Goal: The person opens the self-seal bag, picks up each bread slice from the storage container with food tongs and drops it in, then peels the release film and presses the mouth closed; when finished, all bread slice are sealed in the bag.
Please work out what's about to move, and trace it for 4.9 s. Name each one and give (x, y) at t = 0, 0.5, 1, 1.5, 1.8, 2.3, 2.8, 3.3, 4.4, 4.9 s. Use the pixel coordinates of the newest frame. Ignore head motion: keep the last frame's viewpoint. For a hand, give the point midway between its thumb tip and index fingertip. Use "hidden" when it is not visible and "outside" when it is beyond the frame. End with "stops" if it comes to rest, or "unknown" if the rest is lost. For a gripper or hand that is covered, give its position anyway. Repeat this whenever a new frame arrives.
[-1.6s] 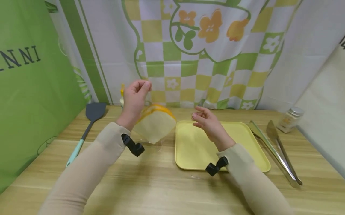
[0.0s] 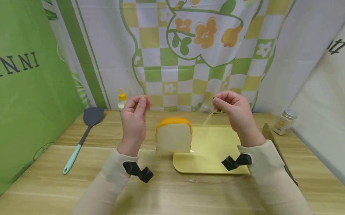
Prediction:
clear self-seal bag of bread slices: (175, 130) (176, 135) (176, 137) (176, 137) (176, 137) (177, 137) (177, 137) (177, 137) (179, 136) (179, 135)
left hand: (148, 98) (150, 104) (148, 103) (146, 105) (145, 108) (143, 111) (147, 111) (147, 111) (149, 110) (151, 108)
right hand: (214, 100) (213, 105) (214, 104) (216, 103) (218, 104) (221, 106) (222, 104) (218, 107) (221, 107) (221, 94)

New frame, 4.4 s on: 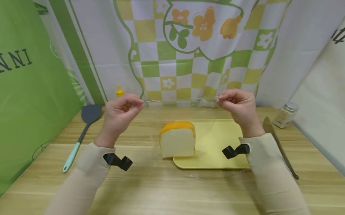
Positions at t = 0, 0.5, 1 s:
right hand: (221, 101) (220, 88) (170, 96)

